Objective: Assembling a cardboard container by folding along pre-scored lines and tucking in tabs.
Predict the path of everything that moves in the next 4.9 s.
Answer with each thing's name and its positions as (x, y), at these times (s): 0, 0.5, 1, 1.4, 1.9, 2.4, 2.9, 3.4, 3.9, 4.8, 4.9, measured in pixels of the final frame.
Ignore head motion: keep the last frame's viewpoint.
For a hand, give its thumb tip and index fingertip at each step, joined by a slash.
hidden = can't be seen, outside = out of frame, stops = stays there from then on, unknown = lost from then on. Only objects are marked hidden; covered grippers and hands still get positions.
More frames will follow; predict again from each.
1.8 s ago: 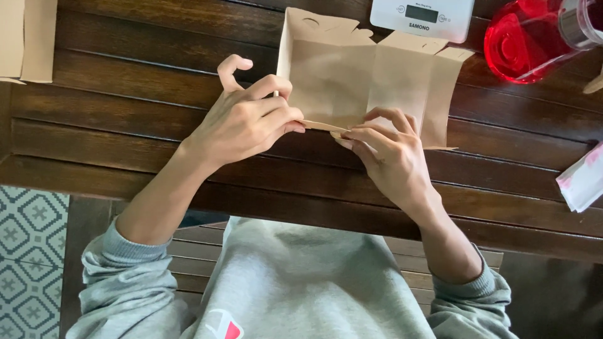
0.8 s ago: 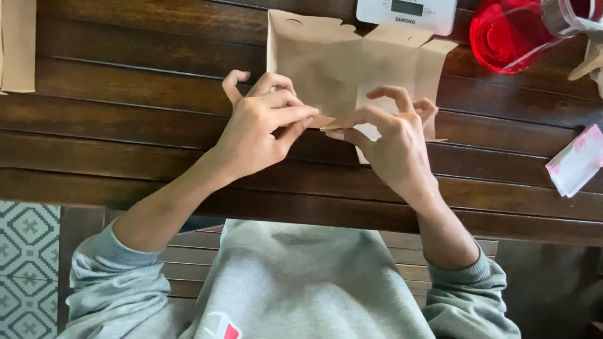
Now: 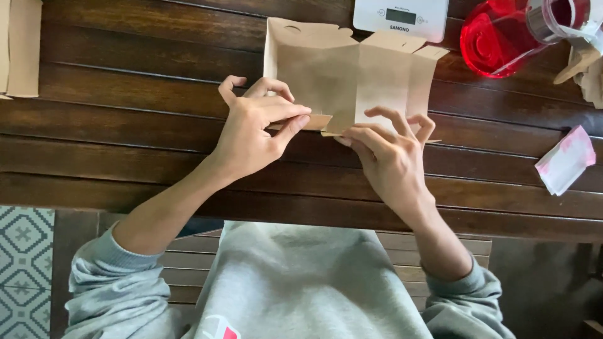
left hand: (307, 117)/(310, 121) (313, 119)/(313, 118) (318, 128)/(315, 119) (320, 130)/(315, 119) (323, 133)/(317, 128) (324, 135)/(316, 130) (297, 135)/(307, 126) (299, 131)/(299, 130) (301, 132)/(303, 135) stops
right hand: (345, 133)/(345, 134) (330, 133)/(341, 121) (326, 146)/(354, 110) (316, 139)/(351, 115) (319, 141)/(332, 136) (328, 135)/(340, 139) (344, 134)/(344, 142) (324, 140)/(334, 139) (324, 137)/(340, 139) (343, 133)/(341, 144) (340, 134)/(340, 147)

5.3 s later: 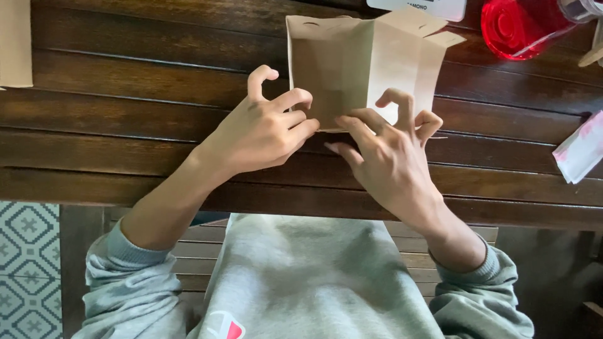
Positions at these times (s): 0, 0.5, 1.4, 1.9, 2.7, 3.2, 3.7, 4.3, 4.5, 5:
brown cardboard clamshell box: (366, 75) (366, 78) (372, 83) (370, 81) (369, 81) (369, 81) (368, 81) (372, 90) (368, 93) (334, 117)
left hand: (312, 119)/(303, 125) (299, 117)/(302, 129) (316, 121)/(303, 126) (305, 115)/(305, 125) (320, 124)/(298, 132) (315, 126)/(313, 126) (320, 126)/(307, 128) (329, 148)/(314, 119) (319, 143)/(290, 123) (290, 80)/(279, 63)
right hand: (330, 140)/(340, 122) (367, 137)/(362, 149) (364, 133)/(356, 148) (360, 137)/(354, 145) (348, 128)/(354, 150) (339, 133)/(348, 132) (345, 132)/(349, 139) (391, 89)/(433, 42) (404, 89)/(451, 36) (396, 166)/(406, 114)

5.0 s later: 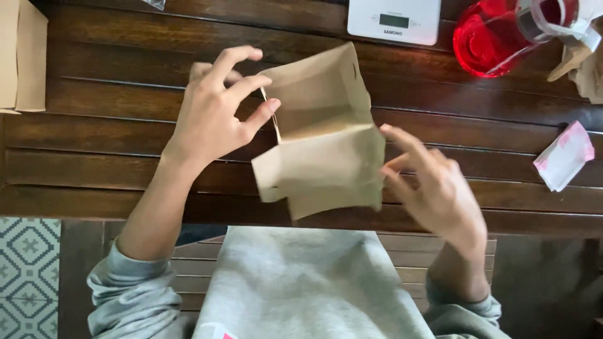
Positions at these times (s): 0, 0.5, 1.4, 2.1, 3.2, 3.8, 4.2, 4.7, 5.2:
brown cardboard clamshell box: (320, 134) (313, 137) (306, 114) (309, 94) (314, 88) stops
left hand: (278, 102)/(268, 87) (318, 73)/(328, 73) (295, 184)/(289, 158) (319, 141)/(316, 144) (336, 142)/(313, 149) (326, 141)/(312, 143) (327, 145)/(308, 149) (327, 140)/(312, 155) (317, 131)/(314, 147)
right hand: (381, 178)/(386, 129) (321, 224)/(319, 196) (347, 170)/(351, 158) (353, 139)/(354, 148) (347, 141)/(342, 149) (346, 137)/(350, 143) (343, 139)/(351, 148) (342, 143)/(346, 150) (334, 151)/(337, 144)

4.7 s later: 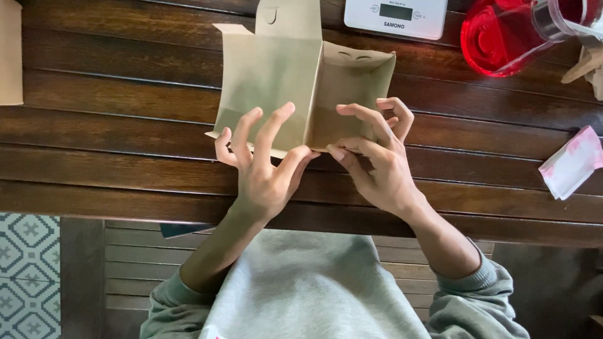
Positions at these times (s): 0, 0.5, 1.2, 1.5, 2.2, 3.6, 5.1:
brown cardboard clamshell box: (305, 89) (303, 85) (305, 100) (309, 102) (318, 101) (356, 108) (290, 89)
left hand: (316, 143)/(302, 157) (307, 133)/(304, 149) (300, 140)/(292, 133) (325, 122)/(325, 115) (252, 56)/(252, 30) (280, 121)/(280, 122) (318, 150)/(306, 149)
right hand: (334, 145)/(338, 154) (326, 154)/(329, 147) (321, 155)/(343, 151) (346, 142)/(352, 161) (351, 147)/(355, 147) (401, 112)/(410, 66) (371, 121)/(375, 144)

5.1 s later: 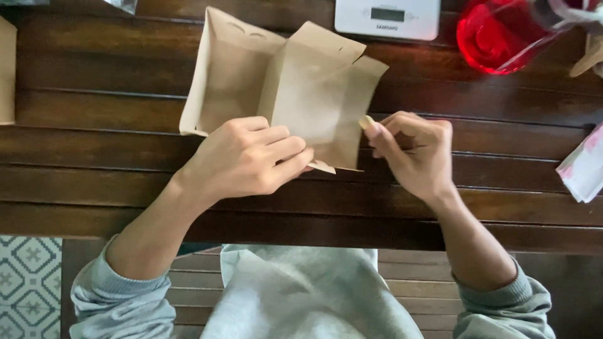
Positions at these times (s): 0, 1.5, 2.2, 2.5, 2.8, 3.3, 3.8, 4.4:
brown cardboard clamshell box: (278, 94) (273, 89) (281, 84) (280, 84) (278, 85) (266, 83) (269, 78) (273, 81)
left hand: (311, 157)/(298, 156) (308, 158)/(303, 154) (303, 137)/(300, 147) (300, 148)/(304, 149) (307, 156)/(312, 151) (304, 150)/(306, 150) (312, 157)/(309, 155) (319, 162)/(313, 166)
right hand: (366, 124)/(372, 149) (362, 149)/(355, 148) (379, 138)/(367, 145) (375, 141)/(364, 145) (363, 144)/(359, 146) (358, 144)/(355, 119) (338, 142)/(338, 88) (337, 140)/(342, 93)

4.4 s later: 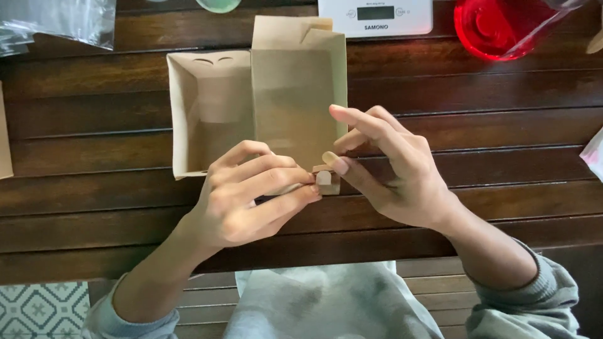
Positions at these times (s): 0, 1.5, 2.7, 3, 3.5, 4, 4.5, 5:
brown cardboard clamshell box: (260, 107) (258, 107) (255, 103) (257, 103) (262, 91) (264, 93) (256, 96) (246, 105)
left hand: (319, 187)/(313, 192) (318, 184)/(314, 188) (307, 179)/(307, 186) (307, 176)/(303, 187) (288, 177)/(300, 176) (308, 161)/(306, 165) (307, 171)/(307, 174) (301, 186)/(321, 176)
right hand: (337, 158)/(336, 110) (332, 167)/(326, 147) (337, 160)/(330, 169) (337, 158)/(334, 174) (326, 176)/(323, 171) (324, 170)/(328, 160) (343, 158)/(330, 167) (340, 163)/(321, 168)

